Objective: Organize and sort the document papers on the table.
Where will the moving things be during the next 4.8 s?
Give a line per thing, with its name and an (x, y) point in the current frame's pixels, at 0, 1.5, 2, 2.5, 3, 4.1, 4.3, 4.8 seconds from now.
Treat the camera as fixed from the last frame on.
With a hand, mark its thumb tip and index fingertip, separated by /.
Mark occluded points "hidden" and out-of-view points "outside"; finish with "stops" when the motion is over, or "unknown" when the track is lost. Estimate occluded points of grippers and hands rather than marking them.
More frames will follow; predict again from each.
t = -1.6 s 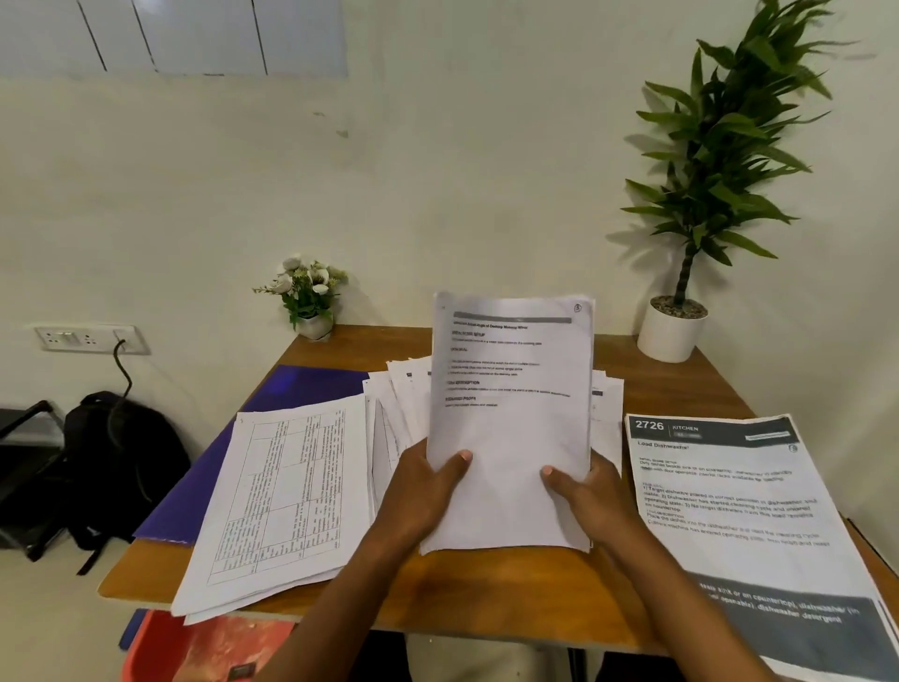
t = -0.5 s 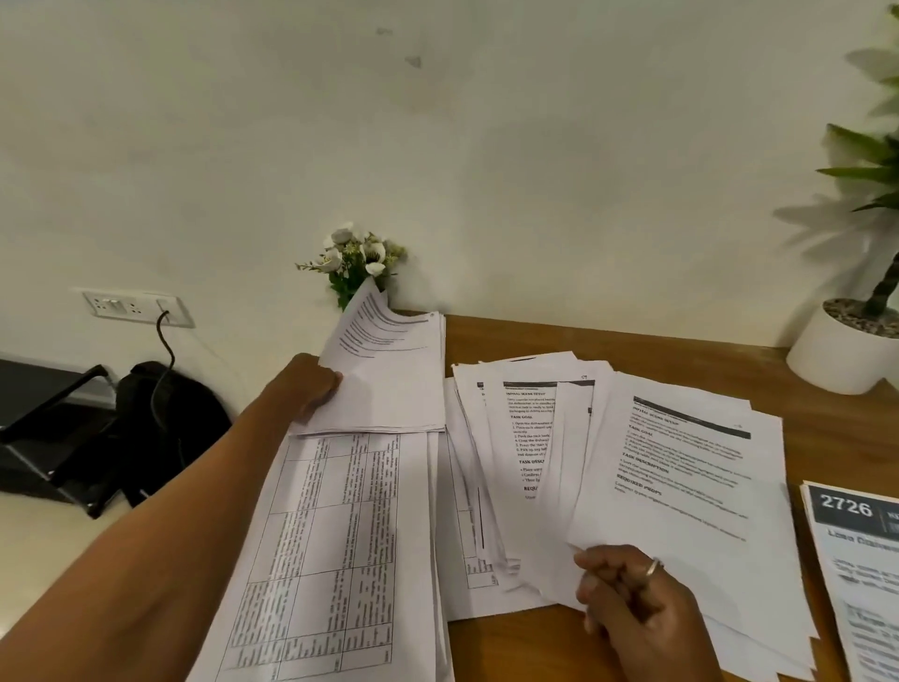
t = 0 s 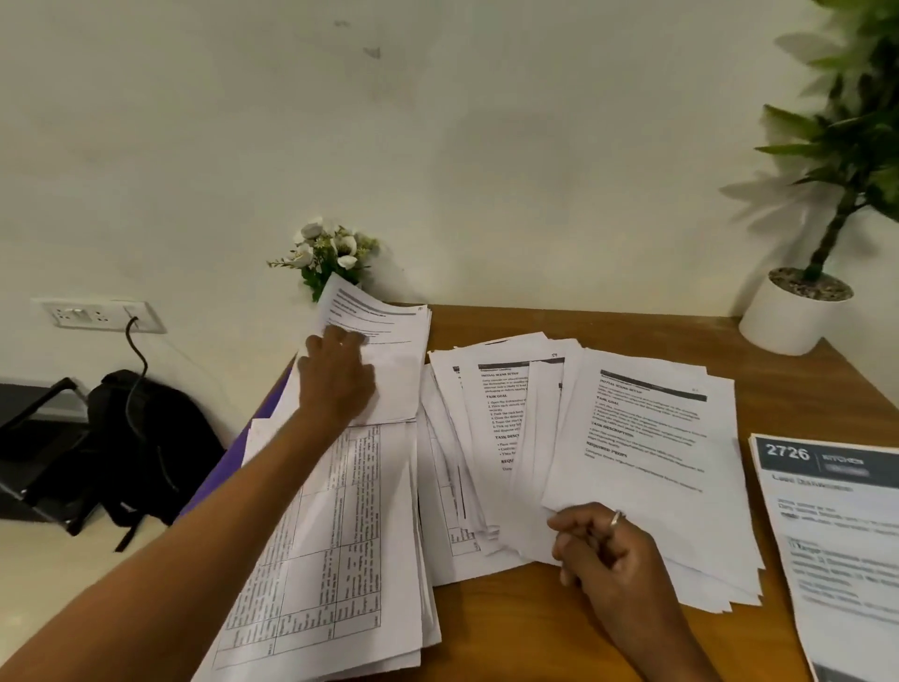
stack of printed text pages: (368, 354) (441, 415) stops
bunch of printed sheets with dark header bars: (643, 457) (595, 403) (565, 420) (600, 437) (620, 452) (578, 468) (569, 470) (584, 480)
stack of papers printed with tables: (326, 555) (326, 555) (326, 555) (326, 555) (326, 555) (286, 568) stops
left hand: (368, 365)/(358, 341) (533, 437)/(529, 430) (530, 498)/(517, 479) (548, 504)/(543, 486) (547, 531)/(532, 494) (395, 592)/(372, 552) (398, 602)/(375, 559) (552, 497)/(547, 476)
right hand: (562, 540)/(549, 531) (681, 516)/(639, 537) (665, 506)/(727, 486) (692, 518)/(741, 494) (693, 524)/(724, 498) (653, 529)/(686, 496) (648, 529)/(682, 497) (667, 545)/(690, 507)

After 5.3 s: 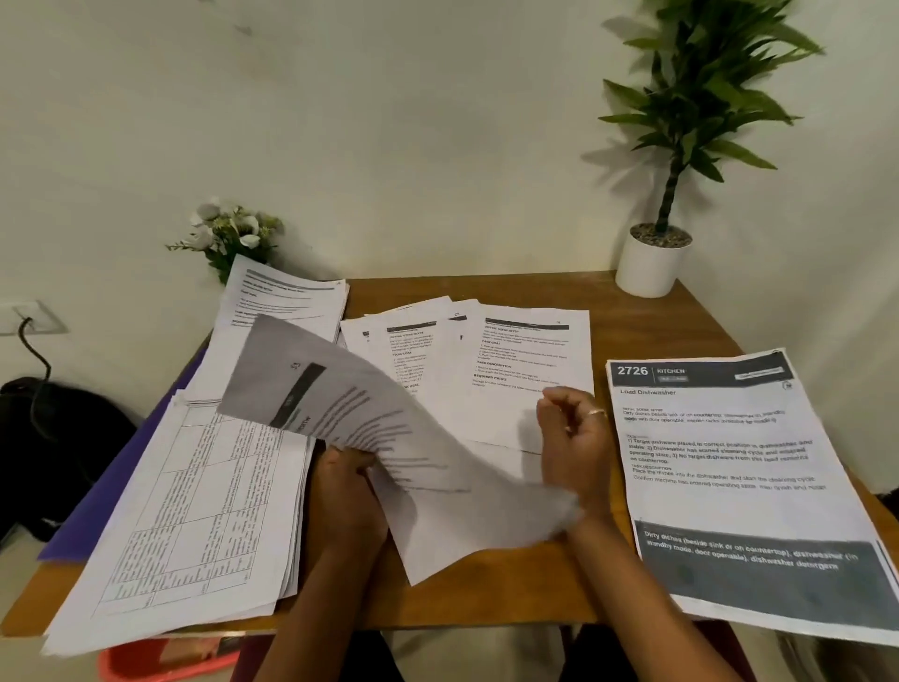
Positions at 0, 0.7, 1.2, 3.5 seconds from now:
bunch of printed sheets with dark header bars: (393, 443) (376, 431) (414, 414) (354, 485)
left hand: (373, 453)/(374, 453) (372, 440)/(380, 448) (371, 435)/(377, 431) (450, 348)/(488, 319)
right hand: (547, 400)/(543, 393) (536, 381)/(571, 333) (513, 385)/(505, 398) (523, 373)/(528, 351)

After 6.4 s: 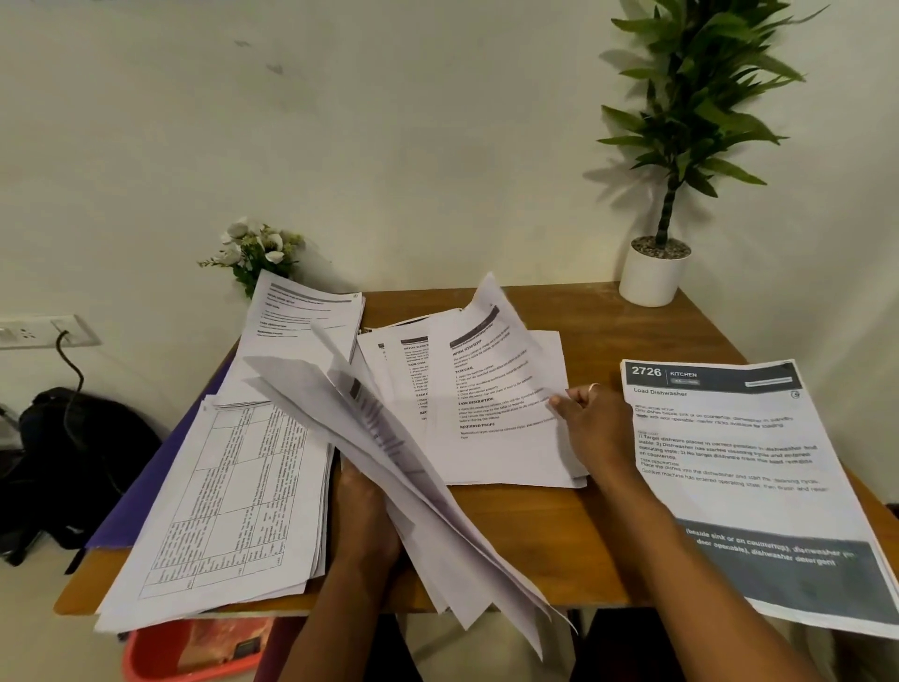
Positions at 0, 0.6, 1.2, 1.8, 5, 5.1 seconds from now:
bunch of printed sheets with dark header bars: hidden hidden (451, 462) (448, 462) hidden (430, 468)
right hand: (552, 393)/(558, 399) (593, 370)/(585, 365) (591, 374)/(581, 368) (495, 449)/(488, 397) (519, 369)/(518, 364) (521, 373)/(517, 366)

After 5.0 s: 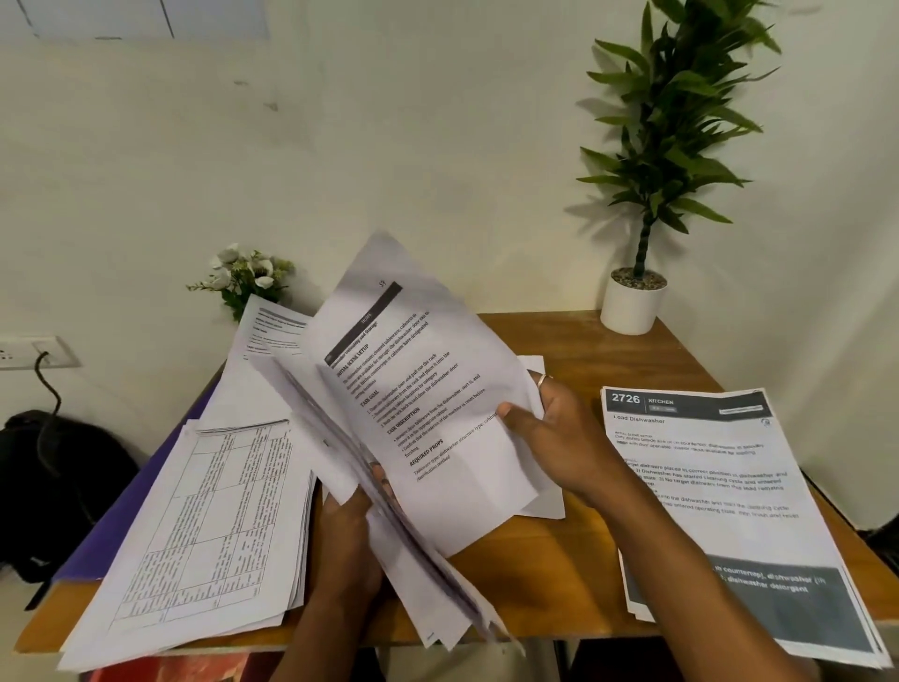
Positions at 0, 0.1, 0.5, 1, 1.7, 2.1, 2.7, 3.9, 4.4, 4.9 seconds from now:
bunch of printed sheets with dark header bars: hidden (412, 495) (432, 467) (427, 461) (404, 458) (393, 473) (379, 490) (380, 465) (387, 470) (392, 474)
right hand: (499, 397)/(498, 392) (501, 401)/(497, 394) (478, 402)/(457, 399) (494, 402)/(471, 416) (429, 446)/(440, 365) (497, 437)/(540, 414) (515, 408)/(516, 406) (441, 420)/(428, 441) (482, 400)/(488, 400) (492, 431)/(509, 405)

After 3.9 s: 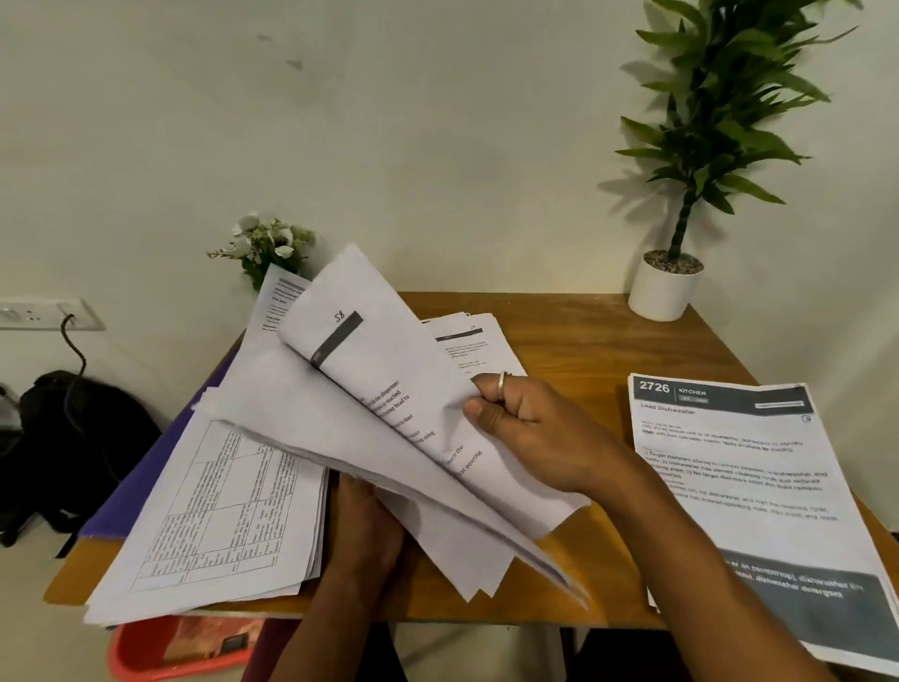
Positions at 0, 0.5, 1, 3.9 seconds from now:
bunch of printed sheets with dark header bars: (400, 443) (406, 448) (410, 452) (435, 459)
right hand: (467, 400)/(453, 422) (506, 382)/(511, 382) (512, 413)/(531, 388) (613, 424)/(614, 433)

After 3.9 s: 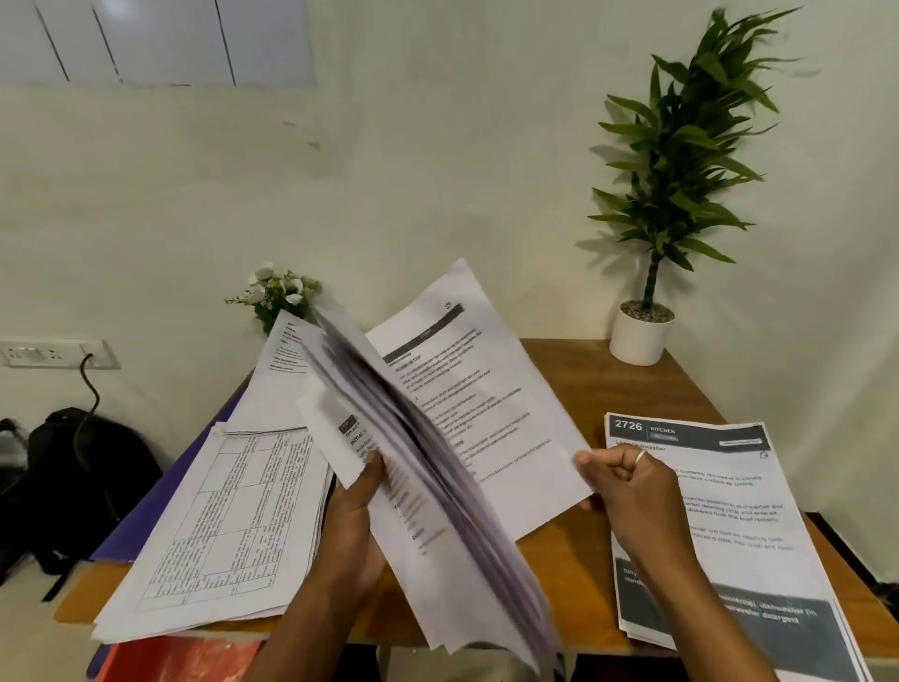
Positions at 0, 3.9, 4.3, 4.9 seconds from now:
bunch of printed sheets with dark header bars: (421, 485) hidden (417, 472) (464, 488)
right hand: (579, 454)/(582, 462) (547, 429)/(549, 422) (588, 465)/(596, 455) (591, 435)/(527, 461)

